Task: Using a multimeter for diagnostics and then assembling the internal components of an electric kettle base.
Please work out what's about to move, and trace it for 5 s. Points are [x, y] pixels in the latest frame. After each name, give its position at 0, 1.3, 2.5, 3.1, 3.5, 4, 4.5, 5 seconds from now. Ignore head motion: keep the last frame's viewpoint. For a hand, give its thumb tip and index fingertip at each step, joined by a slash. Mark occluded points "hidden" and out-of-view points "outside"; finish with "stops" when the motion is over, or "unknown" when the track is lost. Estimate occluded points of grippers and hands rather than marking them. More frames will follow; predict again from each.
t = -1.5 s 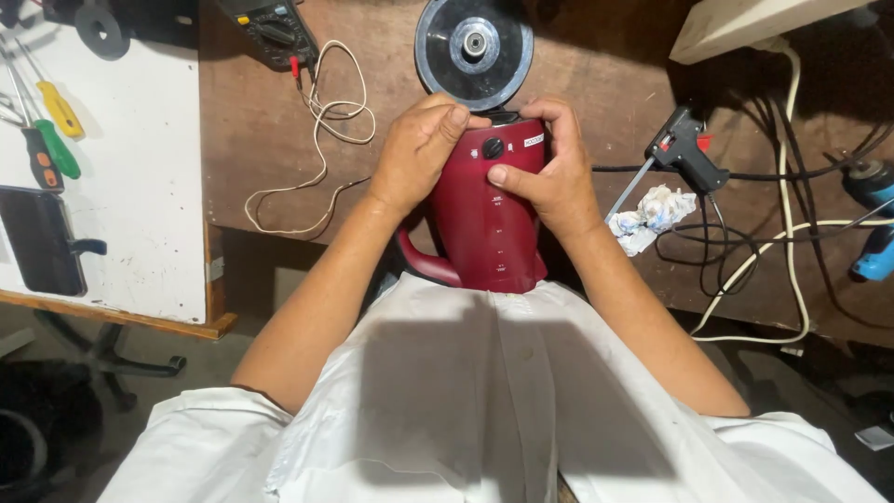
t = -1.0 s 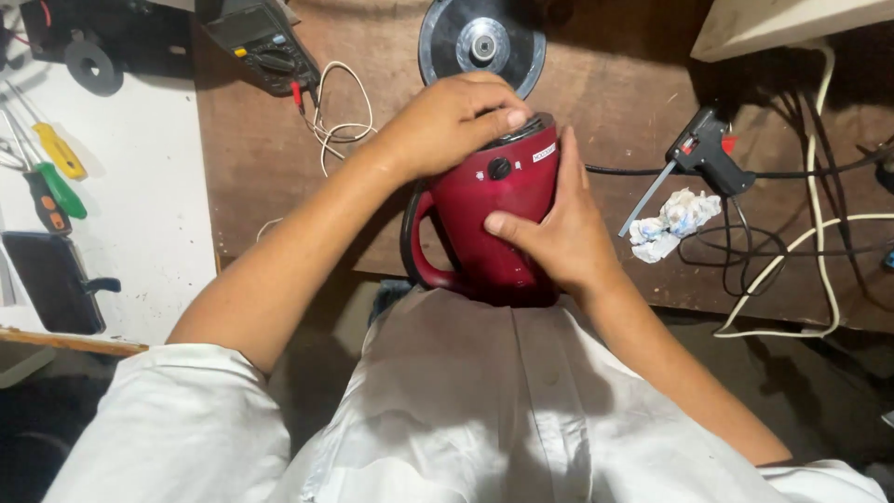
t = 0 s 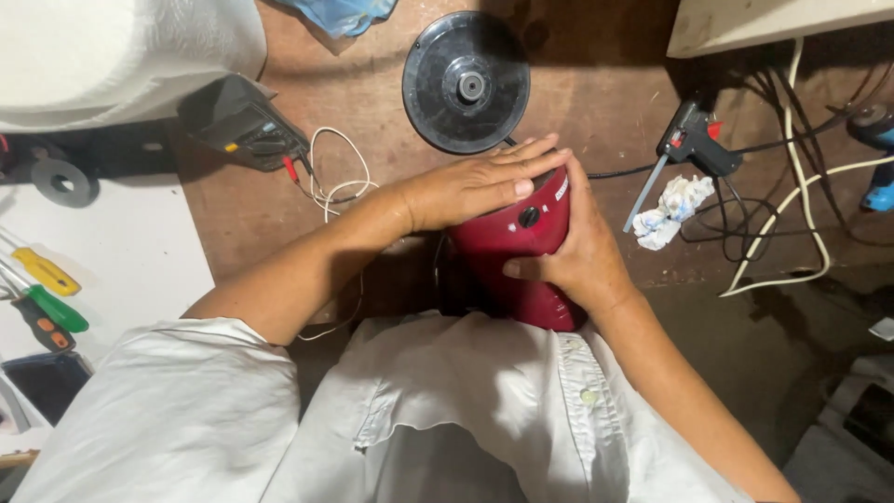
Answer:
red electric kettle body: [514, 249] [502, 275] [510, 281] [508, 281] [508, 281] [510, 267] [518, 264] [533, 264]
small black control knob: [529, 218] [525, 232] [548, 231] [545, 242] [539, 248] [537, 236] [559, 182] [575, 164]
round black kettle bottom cover: [542, 179] hidden [543, 195] [542, 194] [543, 194] [541, 181] [523, 172] [545, 170]
left hand: [530, 185]/[569, 154] [522, 200]/[552, 165] [524, 209]/[547, 178] [526, 208]/[547, 179] [526, 209]/[546, 178] [532, 183]/[541, 182] [531, 256]/[516, 179] [549, 239]/[541, 184]
right hand: [502, 268]/[568, 144] [540, 222]/[535, 230] [555, 235]/[555, 216] [548, 246]/[551, 218] [538, 251]/[538, 232] [540, 244]/[546, 231] [568, 188]/[568, 184] [589, 165]/[582, 163]

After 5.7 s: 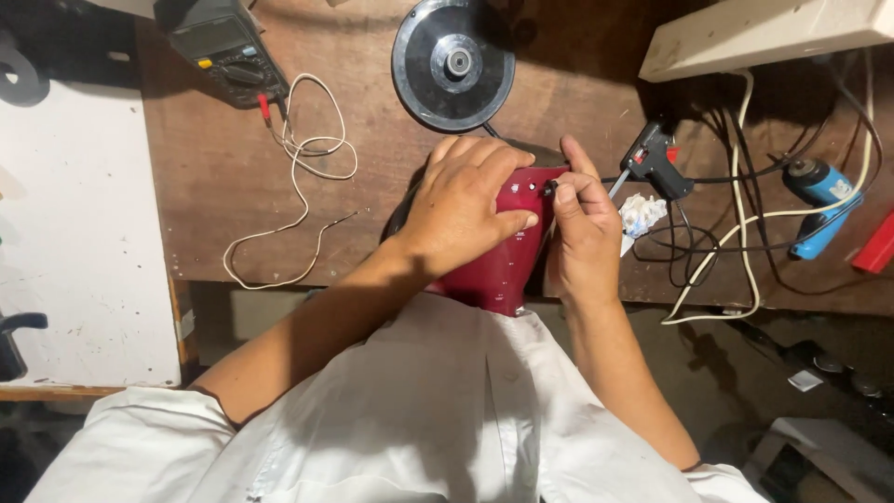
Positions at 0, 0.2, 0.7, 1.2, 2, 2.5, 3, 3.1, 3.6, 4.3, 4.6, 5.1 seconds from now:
red electric kettle body: [500, 245] [500, 245] [495, 244] [489, 237] [480, 244] [487, 255] [505, 255] [505, 259] [506, 260] [506, 238] stops
small black control knob: [549, 187] [547, 186] [546, 188] [534, 187] [518, 181] [529, 183] [549, 188] [552, 190] [552, 186] [519, 179] stops
left hand: [527, 220]/[528, 163] [527, 221]/[528, 164] [521, 219]/[522, 161] [507, 219]/[506, 157] [517, 219]/[515, 158] [528, 219]/[520, 163] [545, 221]/[538, 172] [547, 222]/[538, 175] [547, 221]/[539, 175] [522, 197]/[521, 164] [520, 184]/[524, 173] [521, 185]/[521, 181]
right hand: [559, 183]/[552, 195] [557, 183]/[550, 193] [559, 185]/[557, 193] [544, 185]/[541, 192] [511, 187]/[527, 185] [531, 179]/[542, 180] [554, 184]/[558, 185] [555, 184]/[559, 186] [558, 176]/[565, 185] [531, 190]/[555, 148] stops

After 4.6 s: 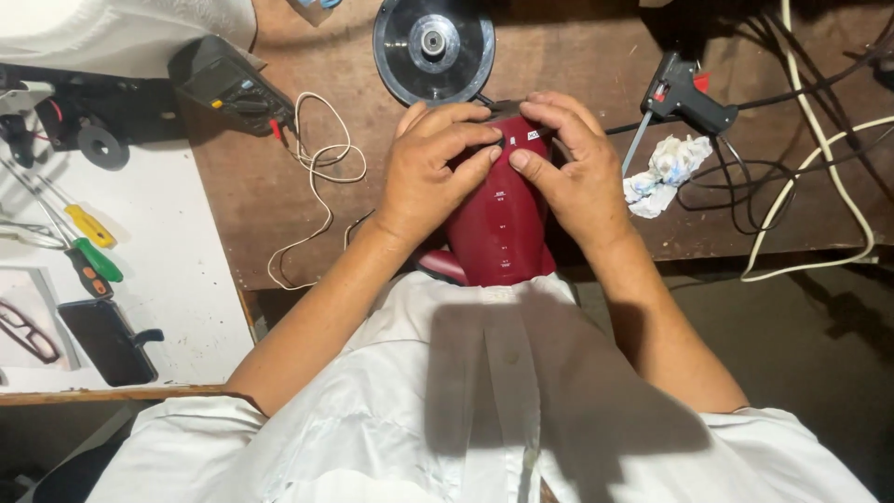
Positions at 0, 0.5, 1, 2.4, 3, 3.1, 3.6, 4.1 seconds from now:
red electric kettle body: [494, 207] [497, 209] [497, 210] [498, 207] [495, 202] [493, 202] [487, 196] [488, 190]
small black control knob: [497, 142] [498, 143] [499, 144] [498, 135] [497, 143] [499, 145] [507, 153] [566, 176]
round black kettle bottom cover: [503, 109] [505, 110] [506, 110] [504, 111] [510, 101] [520, 99] [505, 101] [477, 101]
left hand: [497, 150]/[497, 138] [497, 151]/[496, 147] [498, 152]/[500, 143] [497, 139]/[483, 143] [494, 135]/[485, 145] [497, 144]/[488, 141] [481, 146]/[479, 104] [431, 179]/[406, 146]
right hand: [510, 154]/[523, 110] [511, 155]/[524, 112] [511, 154]/[523, 111] [511, 154]/[523, 110] [515, 155]/[522, 117] [506, 158]/[510, 128] [507, 161]/[514, 141] [569, 167]/[569, 162]

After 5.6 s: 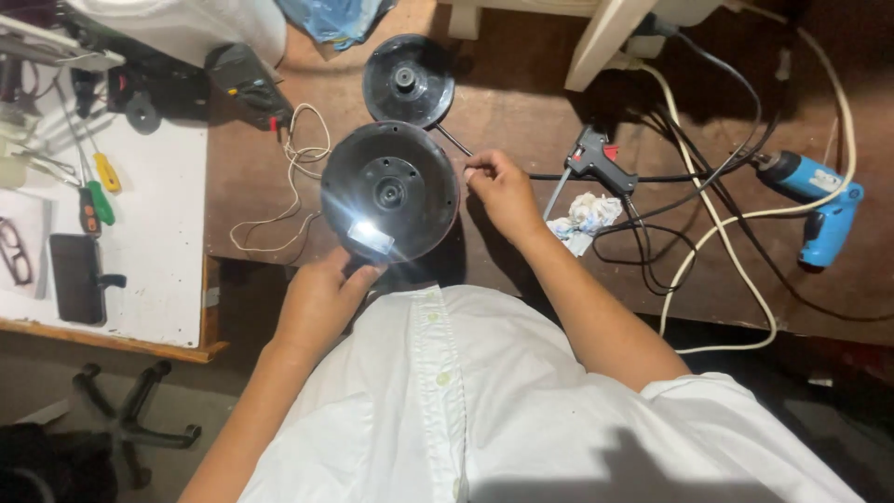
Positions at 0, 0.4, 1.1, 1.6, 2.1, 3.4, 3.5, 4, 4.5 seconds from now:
red electric kettle body: [394, 207] [406, 205] [404, 205] [412, 195] [377, 188] [370, 185] [368, 184] [369, 180] [402, 155]
round black kettle bottom cover: [390, 191] [396, 187] [399, 184] [399, 187] [383, 178] [415, 169] [411, 171] [410, 172] [401, 137]
left hand: [381, 267]/[363, 259] [352, 256]/[338, 244] [413, 243]/[401, 135] [431, 202]/[384, 106] [334, 154]/[346, 114] [410, 223]/[429, 98] [403, 226]/[429, 100] [405, 227]/[413, 94] [391, 235]/[362, 173]
right hand: [470, 173]/[470, 164] [497, 207]/[502, 191] [452, 187]/[446, 141] [450, 131]/[422, 122] [424, 177]/[420, 139] [409, 206]/[404, 92] [404, 216]/[407, 99] [430, 244]/[393, 107] [440, 148]/[458, 101]

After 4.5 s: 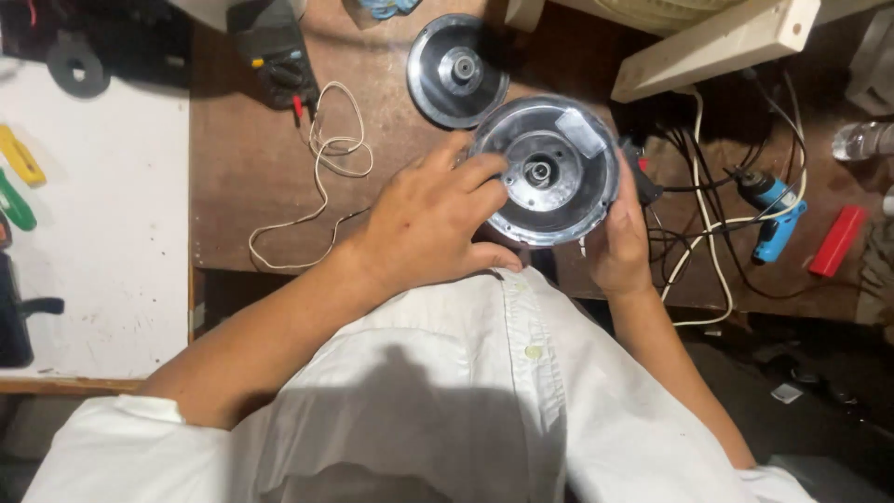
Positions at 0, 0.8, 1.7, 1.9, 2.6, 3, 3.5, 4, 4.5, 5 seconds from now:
red electric kettle body: [548, 193] [563, 230] [578, 206] [562, 214] [534, 239] [522, 240] [497, 241] [492, 239] [476, 238] [495, 238]
round black kettle bottom cover: [542, 172] [533, 225] [537, 233] [526, 247] [497, 269] [492, 267] [467, 282] [466, 288] [519, 286] [514, 284]
left hand: [518, 273]/[486, 205] [554, 295]/[572, 164] [496, 315]/[571, 191] [472, 320]/[562, 216] [520, 356]/[533, 214] [521, 350]/[545, 216] [525, 343]/[515, 222] [525, 351]/[531, 228] [516, 362]/[544, 239] [504, 359]/[555, 253]
right hand: [611, 197]/[602, 136] [555, 142]/[507, 152] [607, 237]/[585, 154] [588, 246]/[542, 165] [523, 293]/[536, 229] [497, 297]/[523, 229] [483, 329]/[490, 236] [473, 333]/[498, 252] [495, 341]/[508, 241] [537, 315]/[519, 254]

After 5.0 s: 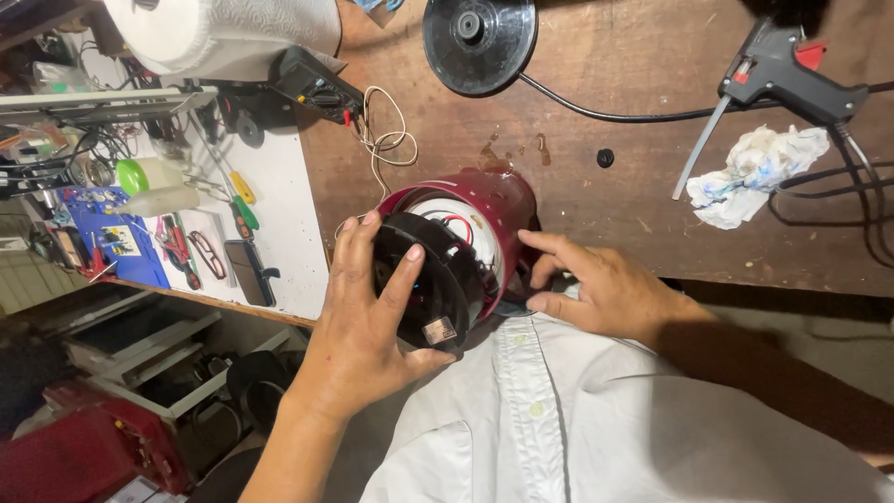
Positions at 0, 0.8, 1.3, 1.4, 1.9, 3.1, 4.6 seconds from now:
red electric kettle body: [482, 219] [474, 218] [476, 218] [477, 211] [466, 230] [436, 228] [436, 228]
small black control knob: [605, 158] [605, 158] [575, 184] [568, 190] [526, 227] [452, 264] [450, 264]
left hand: [457, 351]/[419, 253] [491, 345]/[401, 213] [485, 321]/[401, 217] [480, 327]/[397, 220] [472, 339]/[385, 237] [478, 337]/[377, 240] [474, 342]/[368, 247]
right hand: [535, 306]/[523, 234] [492, 317]/[512, 201] [588, 178]/[595, 150] [588, 172]/[600, 159] [532, 241]/[517, 216] [466, 270]/[446, 248] [475, 268]/[453, 251]

